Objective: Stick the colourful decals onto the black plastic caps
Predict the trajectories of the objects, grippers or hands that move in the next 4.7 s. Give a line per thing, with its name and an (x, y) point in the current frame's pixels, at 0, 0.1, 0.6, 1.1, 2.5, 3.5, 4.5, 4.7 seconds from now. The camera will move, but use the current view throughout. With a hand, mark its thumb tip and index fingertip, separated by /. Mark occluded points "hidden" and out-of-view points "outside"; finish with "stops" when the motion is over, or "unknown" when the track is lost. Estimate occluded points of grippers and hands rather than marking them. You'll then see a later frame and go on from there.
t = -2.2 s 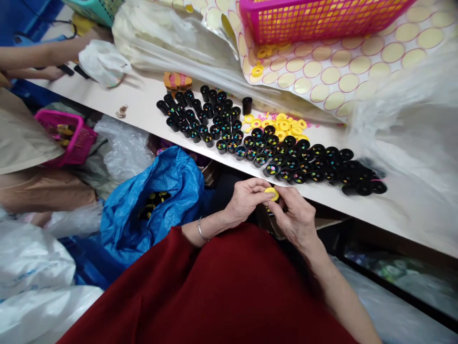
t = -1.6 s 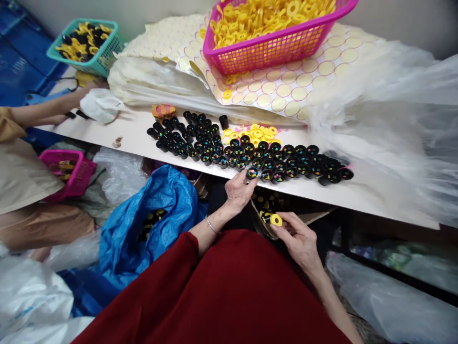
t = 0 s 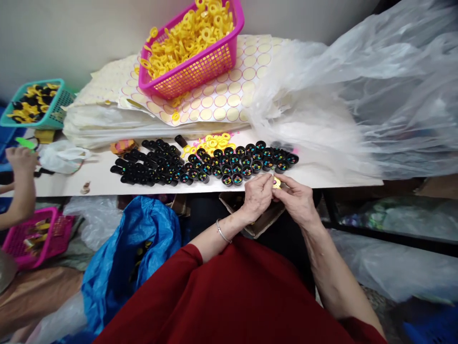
yellow plastic ring lid: (276, 183) (277, 182) (278, 187) (275, 186) (281, 226) (257, 222) hidden hidden
left hand: (274, 176)/(278, 180) (273, 176)/(278, 180) (276, 174)/(275, 183) (275, 172)/(276, 178) (290, 235)/(286, 230) (267, 230)/(265, 224) (231, 184)/(228, 181) (230, 185)/(228, 182)
right hand: (270, 188)/(271, 176) (273, 184)/(271, 176) (273, 172)/(276, 181) (273, 177)/(272, 178) (275, 233)/(272, 213) (251, 227)/(253, 212) (237, 136)/(234, 138) (240, 136)/(237, 137)

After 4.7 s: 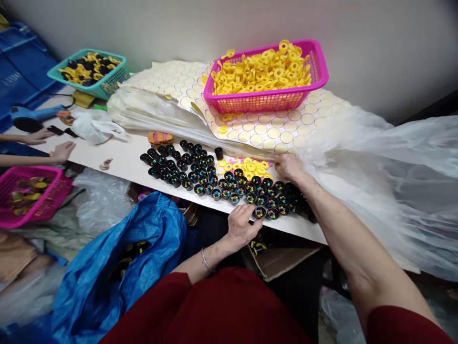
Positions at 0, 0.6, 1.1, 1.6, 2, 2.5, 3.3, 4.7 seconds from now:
black plastic cap with colourful bits: (259, 213) (259, 214) (280, 247) (302, 261) (308, 259) (310, 258) (286, 250) (253, 214)
left hand: (259, 214)/(258, 210) (260, 216)/(260, 209) (280, 248)/(283, 241) (300, 261)/(305, 256) (307, 261)/(312, 255) (312, 261)/(312, 253) (285, 251)/(289, 243) (259, 217)/(254, 210)
right hand: (278, 167)/(272, 166) (275, 197)/(273, 198) (289, 245)/(288, 247) (309, 265)/(306, 267) (318, 264)/(315, 263) (328, 262)/(325, 261) (303, 255)/(306, 254) (277, 167)/(271, 167)

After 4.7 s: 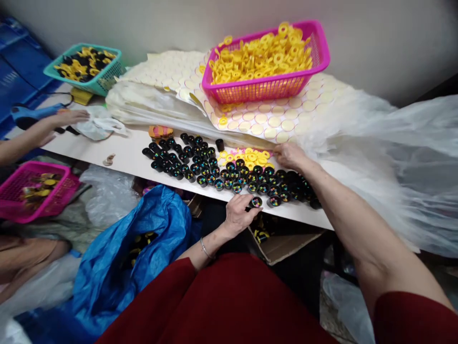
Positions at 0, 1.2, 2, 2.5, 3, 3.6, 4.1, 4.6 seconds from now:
black plastic cap with colourful bits: (255, 203) (265, 220) (290, 230) (291, 231) (290, 230) (290, 232) (291, 233) (286, 228)
left hand: (261, 206)/(256, 200) (270, 221)/(267, 214) (293, 237)/(292, 226) (294, 238)/(293, 228) (295, 237)/(293, 227) (293, 237)/(294, 229) (290, 236)/(294, 232) (292, 236)/(287, 223)
right hand: (278, 157)/(273, 157) (305, 209)/(302, 212) (310, 218)/(304, 221) (311, 215)/(305, 219) (311, 217)/(306, 220) (301, 233)/(297, 235) (300, 235)/(291, 236) (317, 229)/(316, 229)

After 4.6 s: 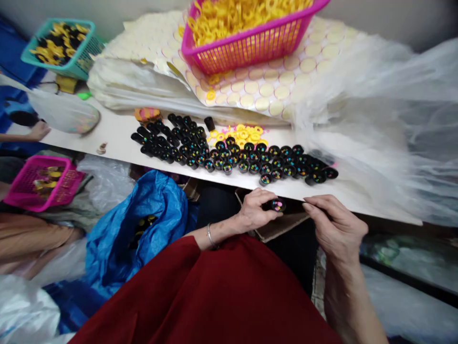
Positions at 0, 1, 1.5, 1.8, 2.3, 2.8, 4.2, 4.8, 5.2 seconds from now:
black plastic cap with colourful bits: (277, 204) (250, 182) (250, 181) (250, 180) (250, 182) (249, 179) (295, 191) (305, 191) (304, 194)
left hand: (283, 212)/(278, 199) (253, 183)/(251, 178) (255, 182)/(250, 176) (254, 181)/(251, 176) (255, 182)/(251, 177) (255, 182)/(250, 176) (298, 193)/(303, 187) (307, 181)/(303, 192) (308, 181)/(304, 190)
right hand: (305, 202)/(304, 202) (267, 133)/(266, 134) (276, 128)/(273, 129) (275, 131)/(271, 135) (261, 131)/(258, 131) (261, 133)/(257, 130) (305, 192)/(301, 184) (306, 190)/(308, 181) (316, 185)/(306, 181)

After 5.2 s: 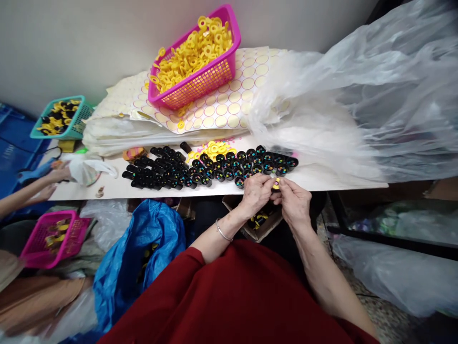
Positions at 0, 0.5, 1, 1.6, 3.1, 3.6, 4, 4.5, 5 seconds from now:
black plastic cap with colourful bits: (276, 188) (278, 190) (270, 201) (222, 193) (221, 198) (241, 229) (252, 243) (251, 242) (248, 240)
yellow plastic ring lid: (276, 184) (278, 185) (270, 197) (222, 187) (225, 192) (250, 226) (260, 242) (257, 242) (253, 235)
left hand: (276, 176)/(276, 185) (276, 178)/(277, 186) (265, 189)/(268, 197) (217, 184)/(223, 192) (222, 199)/(221, 193) (255, 232)/(257, 221) (267, 253)/(268, 244) (261, 258)/(266, 245) (263, 257)/(267, 247)
right hand: (278, 178)/(275, 177) (278, 178)/(278, 182) (268, 188)/(268, 192) (221, 189)/(221, 182) (224, 195)/(226, 188) (240, 234)/(251, 217) (246, 253)/(247, 238) (252, 241)/(244, 234) (248, 238)/(249, 232)

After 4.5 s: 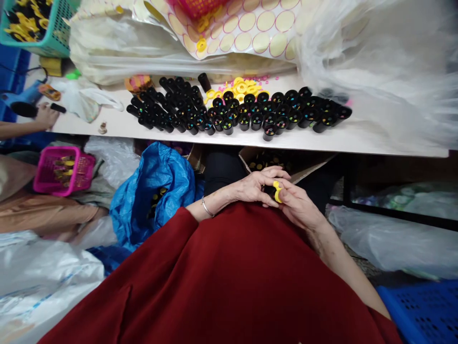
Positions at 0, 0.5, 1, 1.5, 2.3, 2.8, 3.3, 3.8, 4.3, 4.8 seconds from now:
black plastic cap with colourful bits: (270, 191) (266, 191) (269, 192) (267, 187) (268, 199) (264, 196) (261, 198) (273, 168) hidden hidden
yellow plastic ring lid: (277, 192) (272, 186) (273, 187) (276, 187) (274, 201) (269, 197) (266, 199) hidden hidden hidden
left hand: (276, 207)/(285, 196) (279, 206)/(285, 198) (281, 205)/(284, 198) (279, 204)/(283, 192) (271, 212)/(284, 208) (272, 219)/(277, 205) (265, 218)/(272, 203) (230, 153)/(226, 144) (197, 133)/(191, 132) (239, 151)/(246, 145)
right hand: (278, 188)/(263, 184) (269, 187)/(267, 184) (268, 190)/(271, 185) (292, 171)/(268, 178) (271, 209)/(267, 194) (264, 205)/(265, 194) (260, 200)/(258, 193) (268, 173)/(269, 168) (272, 174)/(265, 171) unknown

